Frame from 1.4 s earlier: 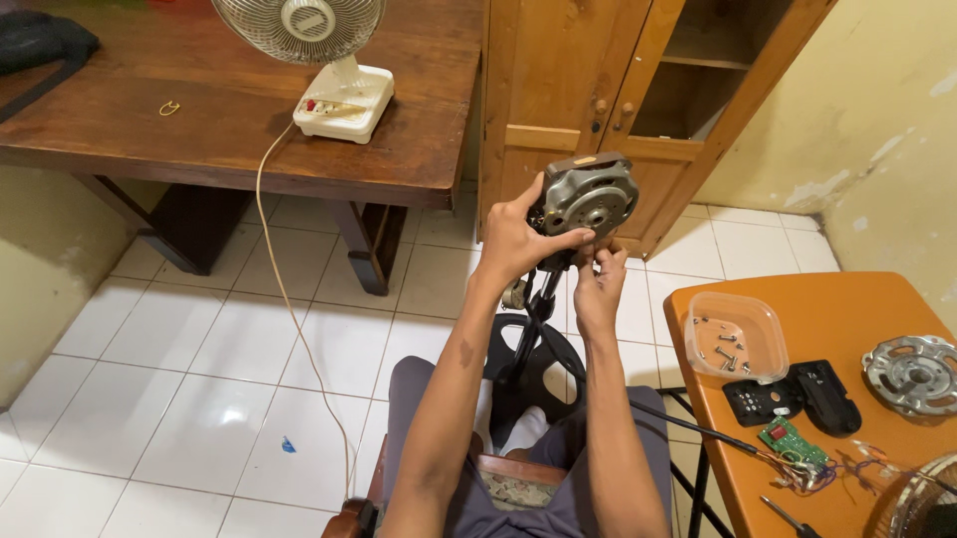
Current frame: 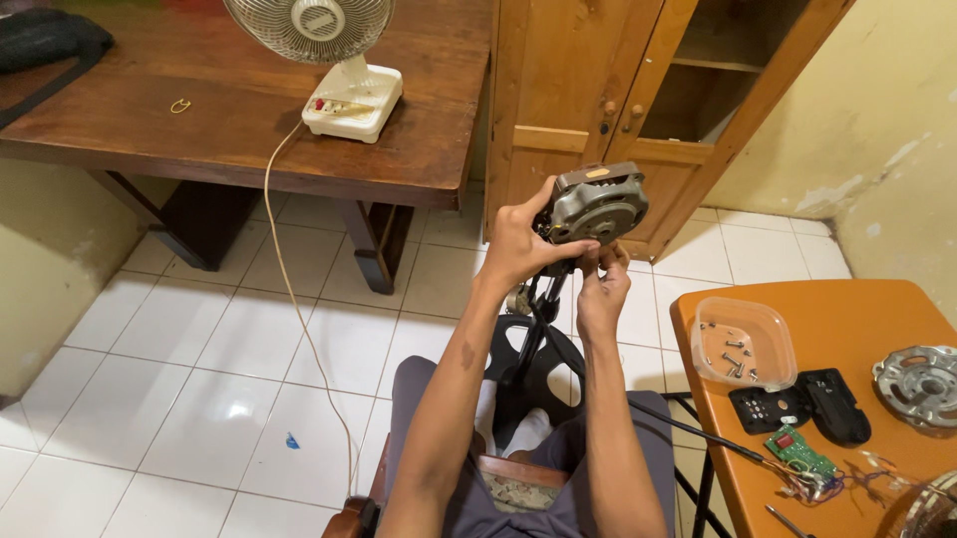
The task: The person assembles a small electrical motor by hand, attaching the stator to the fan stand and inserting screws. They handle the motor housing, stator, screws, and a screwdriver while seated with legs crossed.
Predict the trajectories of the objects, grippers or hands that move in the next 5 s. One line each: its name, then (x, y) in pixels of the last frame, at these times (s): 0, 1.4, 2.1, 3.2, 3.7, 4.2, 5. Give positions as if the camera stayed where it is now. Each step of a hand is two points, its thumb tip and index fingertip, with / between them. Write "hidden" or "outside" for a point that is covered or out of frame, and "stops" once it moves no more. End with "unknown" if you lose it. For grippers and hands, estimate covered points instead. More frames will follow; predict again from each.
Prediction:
grey metal motor housing: (601, 209) (601, 210) (597, 208) (596, 211) (598, 229) stops
black-handled screwdriver: (796, 529) (796, 529) (796, 529) (796, 529) (796, 529) outside outside
left hand: (595, 246)/(568, 174) (595, 247)/(567, 175) (597, 244)/(571, 177) (591, 250)/(541, 176) (593, 274)/(580, 264) (807, 421)/(808, 390) outside
right hand: (589, 248)/(580, 245) (581, 252)/(582, 243) (613, 244)/(630, 214) (610, 238)/(620, 207) (640, 247)/(654, 213) (801, 402)/(806, 384) outside

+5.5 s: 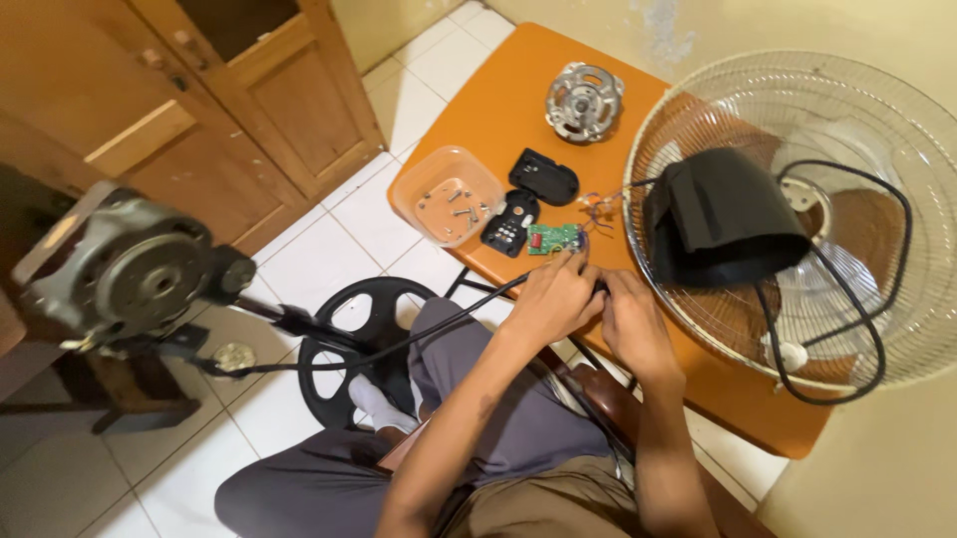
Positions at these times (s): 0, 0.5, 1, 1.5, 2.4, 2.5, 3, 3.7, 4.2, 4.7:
grey metal motor housing: (135, 272) (135, 272) (134, 251) (130, 242) (142, 235) (138, 235) (150, 223) (165, 203) (157, 216) (153, 220)
stator with copper windings: (66, 233) (66, 233) (79, 216) (75, 209) (98, 201) (96, 200) (105, 235) (95, 235) (86, 239) (82, 245)
black-handled screwdriver: (598, 284) (306, 274) (55, 265) (41, 244) (59, 255) (60, 270) (29, 291) (43, 260) (32, 271) (35, 280)
left hand: (599, 299)/(591, 278) (250, 328)/(193, 312) (31, 296)/(31, 255) (76, 288)/(38, 230) (34, 242)/(93, 214) (38, 243)/(95, 216) (98, 264)/(106, 243) (139, 280)/(102, 245) (130, 286)/(89, 248) (131, 289)/(89, 254)
right hand: (611, 299)/(599, 273) (337, 261)/(341, 256) (162, 215)/(166, 205) (167, 207)/(155, 187) (160, 214)/(172, 178) (155, 220)/(177, 180) (168, 271)/(150, 177) (187, 231)/(165, 188) (173, 241)/(152, 194) (170, 246)/(147, 201)

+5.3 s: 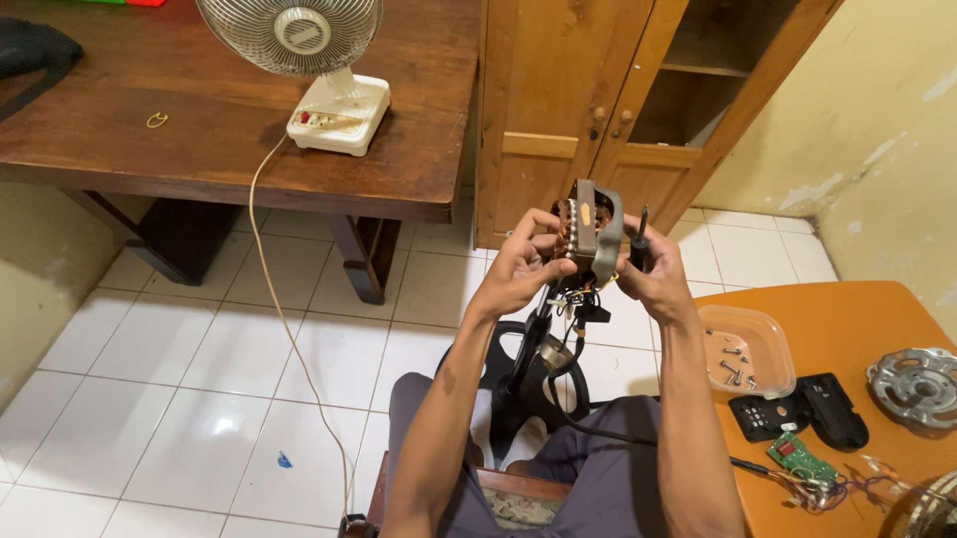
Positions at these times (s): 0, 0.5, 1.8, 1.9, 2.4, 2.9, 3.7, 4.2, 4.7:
stator with copper windings: (580, 223) (579, 216) (601, 211) stops
black-handled screwdriver: (639, 245) (640, 241) (650, 283) (650, 281) (650, 246) hidden hidden hidden hidden
left hand: (572, 265)/(561, 234) (555, 250)/(556, 226) (583, 272)/(581, 198) (590, 282)/(581, 200) (591, 277)/(579, 199) (582, 270)/(587, 198) (593, 289)/(576, 207) (591, 285)/(579, 205) (585, 285)/(574, 199)
right hand: (617, 262)/(607, 221) (601, 264)/(619, 223) (602, 267)/(642, 257) (606, 269)/(648, 257) (613, 270)/(611, 240) (621, 268)/(614, 229) (622, 265)/(612, 216) (616, 270)/(621, 212) (618, 269)/(623, 215)

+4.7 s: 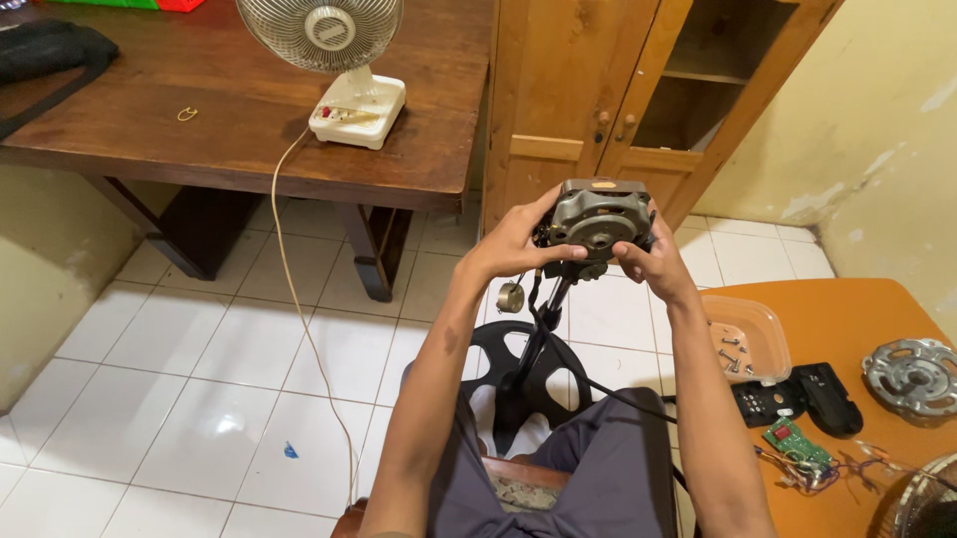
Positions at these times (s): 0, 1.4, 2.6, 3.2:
right hand: (615, 247)/(621, 198) (609, 252)/(623, 203) (576, 298)/(579, 295) (575, 295)/(579, 289)

